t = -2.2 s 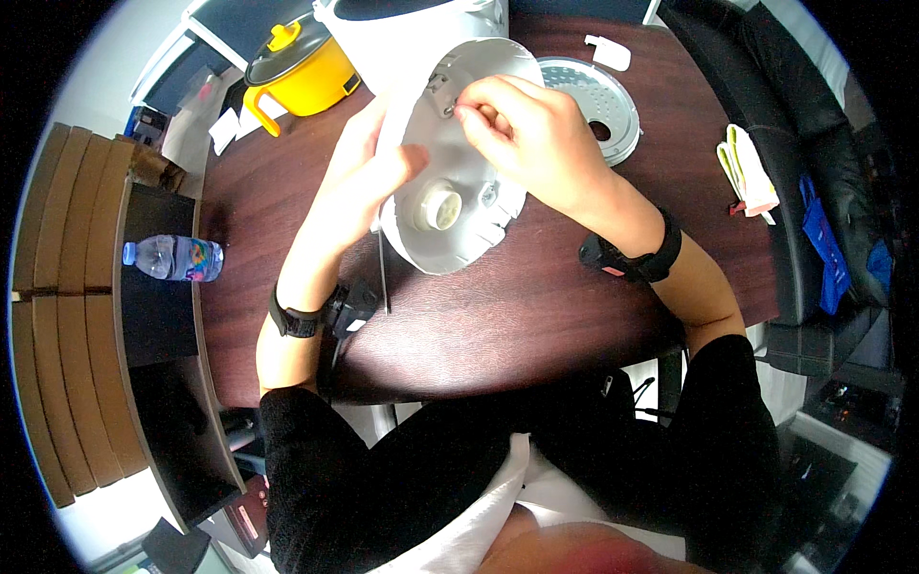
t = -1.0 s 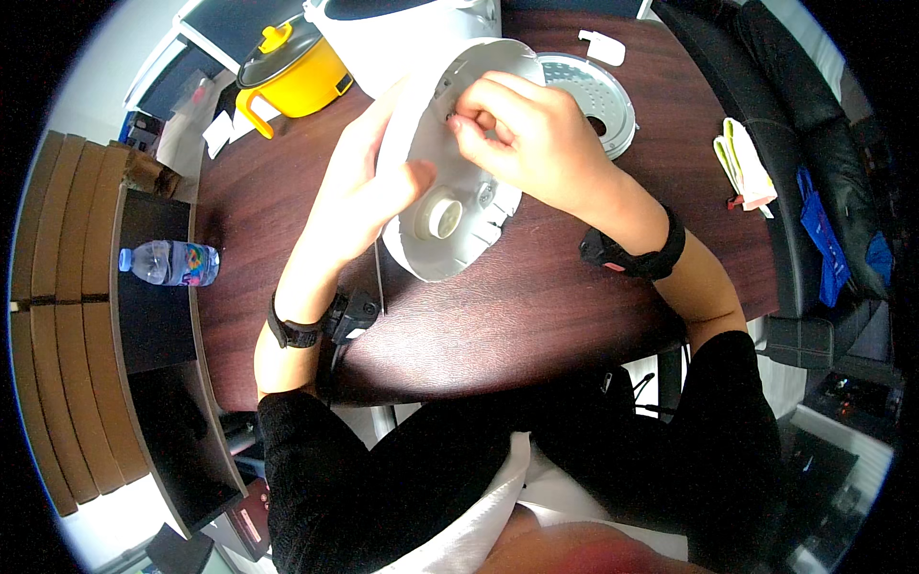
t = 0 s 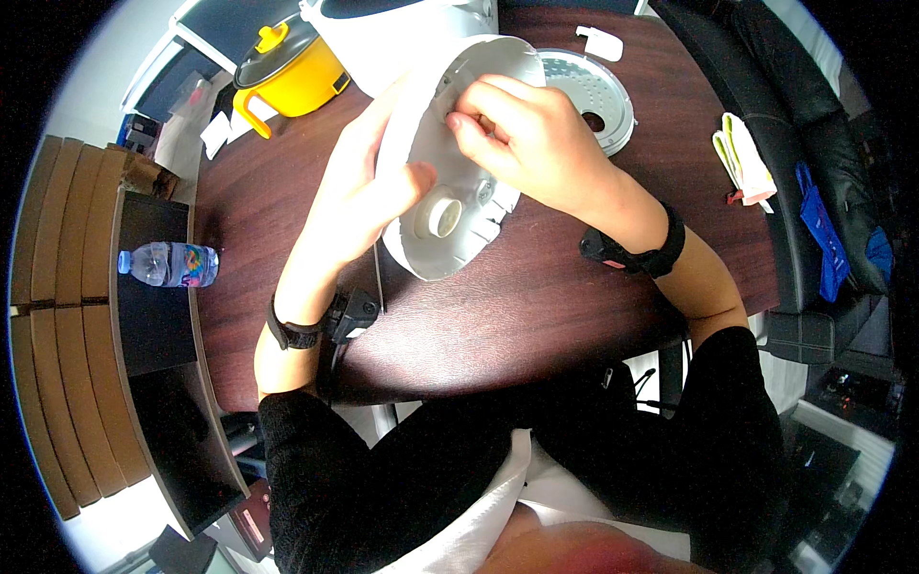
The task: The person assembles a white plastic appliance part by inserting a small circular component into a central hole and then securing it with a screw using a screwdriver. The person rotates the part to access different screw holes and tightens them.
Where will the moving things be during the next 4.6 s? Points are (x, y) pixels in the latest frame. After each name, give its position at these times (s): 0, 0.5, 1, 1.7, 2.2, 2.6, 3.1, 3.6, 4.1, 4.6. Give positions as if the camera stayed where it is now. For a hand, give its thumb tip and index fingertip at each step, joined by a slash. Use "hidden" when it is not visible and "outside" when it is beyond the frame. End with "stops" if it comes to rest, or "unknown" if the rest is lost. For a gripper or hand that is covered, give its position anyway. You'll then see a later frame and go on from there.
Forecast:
right hand: (453, 122)/(466, 115) (454, 128)/(465, 118) (458, 133)/(468, 118) (458, 137)/(470, 123) (457, 133)/(462, 120) (453, 131)/(463, 143) (460, 127)/(469, 113) (461, 131)/(462, 113) (465, 129)/(466, 111) (459, 129)/(472, 116)

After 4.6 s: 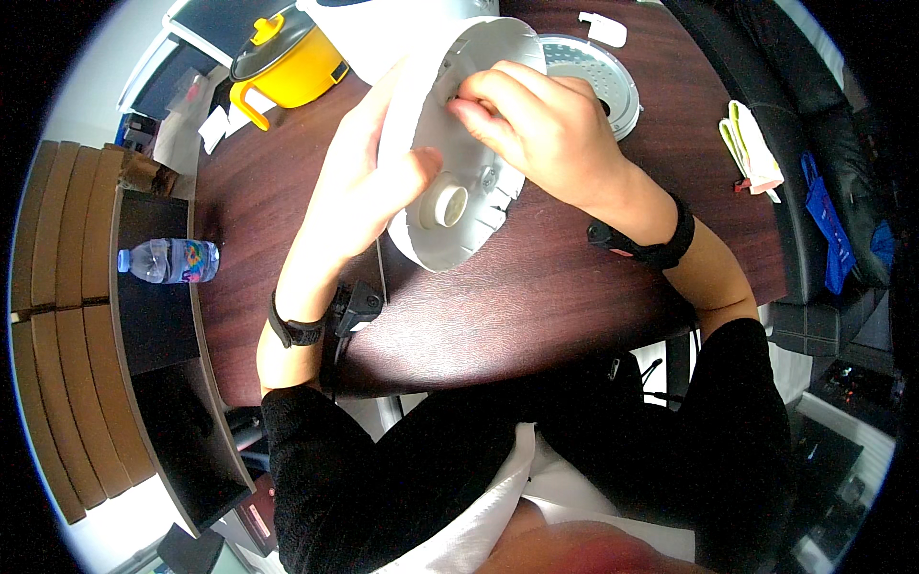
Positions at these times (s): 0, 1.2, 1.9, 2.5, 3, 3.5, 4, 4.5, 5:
left hand: (434, 161)/(436, 61) (438, 165)/(433, 63) (440, 169)/(435, 63) (439, 178)/(437, 64) (442, 176)/(440, 63) (430, 179)/(432, 64) (419, 171)/(419, 59) (414, 169)/(414, 58) (424, 159)/(435, 55)
right hand: (460, 113)/(473, 100) (456, 117)/(478, 108) (465, 114)/(483, 106) (454, 113)/(458, 132) (466, 122)/(467, 104) (462, 103)/(460, 140) (668, 80)/(673, 89) (641, 105)/(646, 103) (635, 82)/(635, 83)

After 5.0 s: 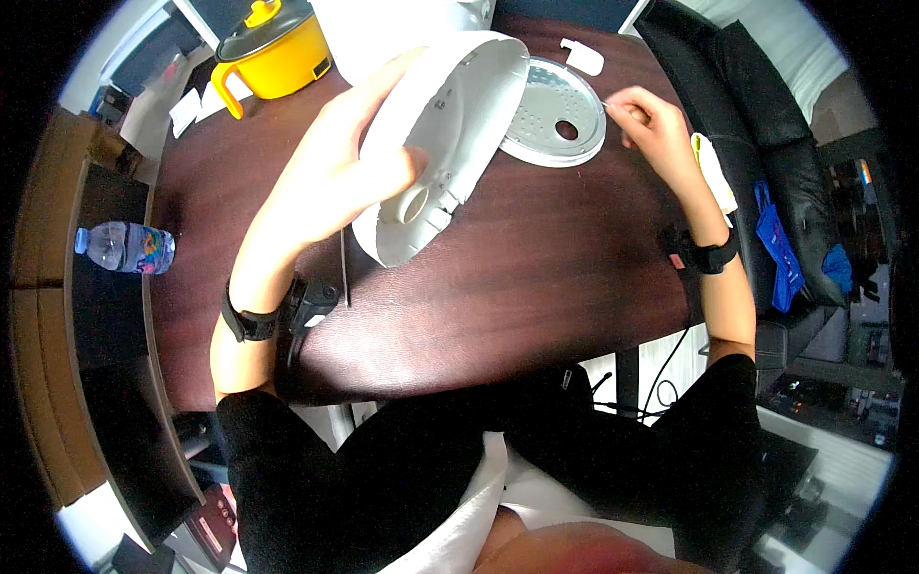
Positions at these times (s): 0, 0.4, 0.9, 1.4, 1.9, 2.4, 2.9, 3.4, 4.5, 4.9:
small metal screw: (605, 103) (451, 98) (449, 98) (456, 104) (454, 107) (457, 101) (453, 101) (454, 102) hidden hidden
left hand: (419, 160)/(440, 61) (408, 161)/(433, 60) (410, 170)/(430, 66) (415, 178)/(435, 66) stops
right hand: (609, 110)/(608, 112) (455, 109)/(454, 107) (458, 108)/(452, 106) (460, 110)/(460, 103) (468, 107)/(443, 131) (471, 110)/(475, 100) (466, 109)/(467, 106) (463, 110)/(474, 103) (462, 111)/(467, 113) (467, 116)/(470, 105)

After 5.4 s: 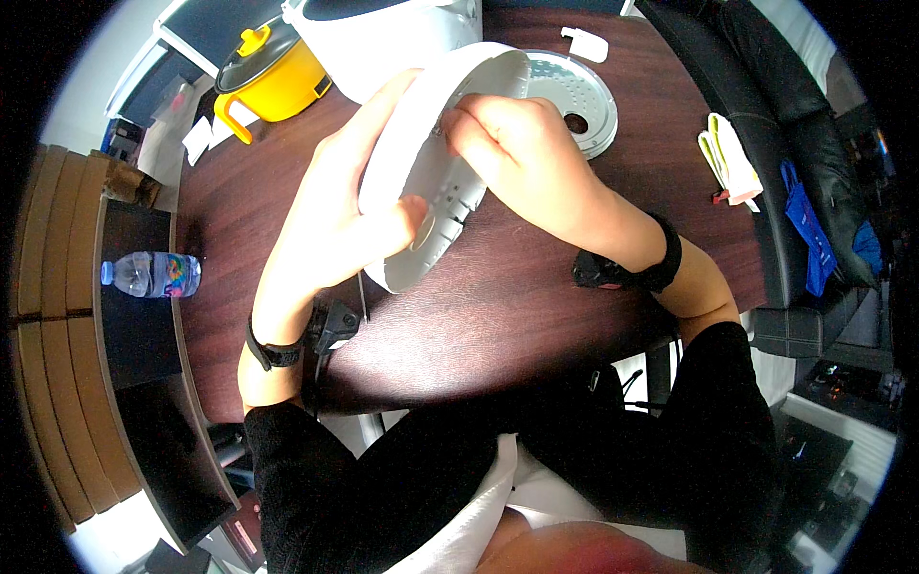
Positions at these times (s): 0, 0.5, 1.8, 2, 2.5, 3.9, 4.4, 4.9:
white plastic appliance lid: (434, 164) (432, 163) (395, 149) (384, 147) (261, 163) (402, 132) (418, 131) (417, 130)
small metal screw: hidden hidden (386, 102) (373, 101) hidden (394, 98) (408, 101) (407, 102)
small metal screw: hidden hidden (396, 93) (385, 92) hidden (402, 86) (418, 89) (418, 88)
screwdriver with grey and white handle: (360, 276) (360, 276) (360, 276) (360, 276) (360, 276) (471, 142) (500, 124) (496, 117)
left hand: (411, 209)/(421, 78) (409, 204)/(420, 79) (347, 139)/(379, 72) (327, 137)/(359, 79) (165, 157)/(191, 113) (366, 154)/(379, 55) (373, 169)/(397, 70) (375, 168)/(396, 68)
right hand: (447, 120)/(452, 133) (459, 127)/(458, 110) (531, 85)/(549, 97) (539, 100)/(562, 110) (501, 165)/(492, 148) (562, 179)/(569, 152) (564, 170)/(580, 134) (568, 164)/(581, 125)

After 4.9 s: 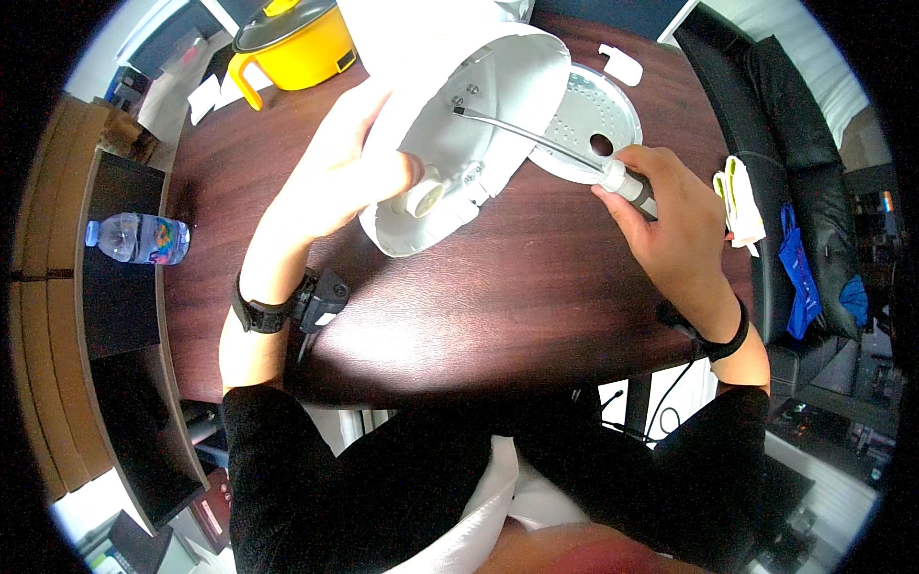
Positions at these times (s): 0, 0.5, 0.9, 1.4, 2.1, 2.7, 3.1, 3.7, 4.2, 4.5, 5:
white plastic appliance lid: (462, 135) (460, 133) (465, 137) (494, 143) (507, 141) (501, 107) (495, 119) (506, 121) (512, 128) stops
small metal screw: (458, 102) (455, 101) (464, 107) (473, 114) (501, 105) (476, 63) (478, 75) (469, 84) (480, 88) stops
small metal screw: (472, 89) (469, 88) (478, 92) (506, 100) (517, 96) (503, 78) (494, 68) (508, 73) (523, 80) (512, 77) (517, 83)
screwdriver with grey and white handle: (582, 159) (578, 153) (600, 141) (599, 219) (708, 214) (696, 134) (637, 147) (656, 144) (664, 156) (632, 174) (652, 157)
left hand: (413, 168)/(448, 60) (420, 165)/(452, 57) (426, 178)/(460, 59) (463, 197)/(472, 63) (478, 167)/(477, 57) (485, 28)/(473, 33) (488, 31)/(475, 47) (516, 41)/(488, 37) (501, 127)/(514, 34) (482, 115)/(497, 31) (466, 107)/(499, 37)
right hand: (601, 194)/(623, 160) (604, 188)/(621, 152) (633, 182)/(645, 138) (569, 255)/(572, 266) (626, 217)/(643, 193) (599, 138)/(600, 145) (572, 155)/(574, 170) (577, 150)/(592, 160) (582, 151)/(586, 152) (551, 164)/(544, 206) (578, 155)/(583, 166)

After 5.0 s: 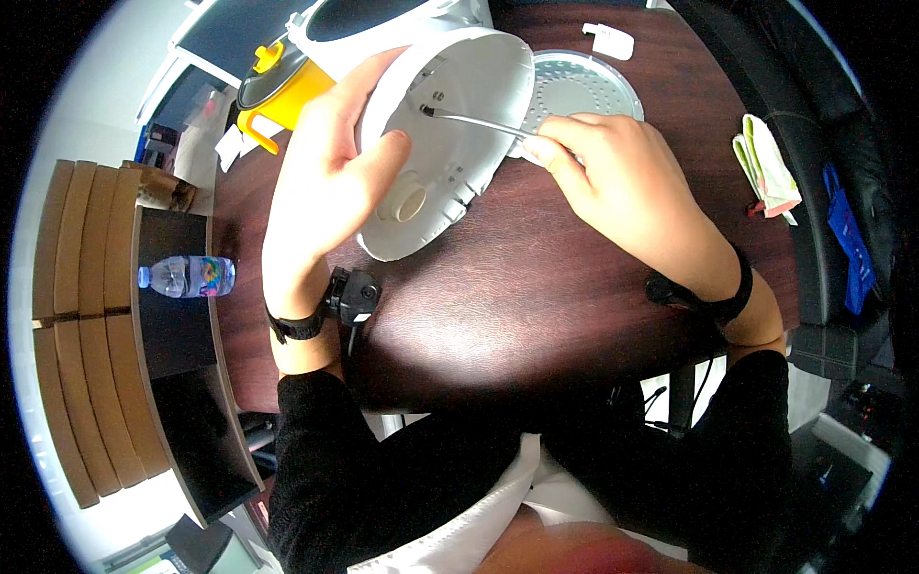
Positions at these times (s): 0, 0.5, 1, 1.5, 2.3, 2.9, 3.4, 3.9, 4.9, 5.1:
screwdriver with grey and white handle: (520, 133) (504, 158) (517, 137) (524, 134) (533, 141) (499, 162) (498, 177) (516, 142) (508, 160) (519, 140)
left hand: (393, 134)/(412, 58) (392, 129)/(405, 57) (406, 129)/(410, 56) (412, 133)/(417, 70) (417, 136)/(427, 71) (406, 136)/(421, 75) (407, 134)/(421, 73) (411, 135)/(416, 72) (410, 139)/(422, 71) (415, 141)/(425, 71)
right hand: (535, 145)/(552, 155) (504, 164)/(526, 215) (530, 149)/(551, 161) (536, 150)/(556, 160) (543, 154)/(567, 165) (501, 173)/(541, 224) (501, 172)/(541, 224) (528, 153)/(557, 175) (512, 160)/(552, 214) (525, 152)/(556, 176)

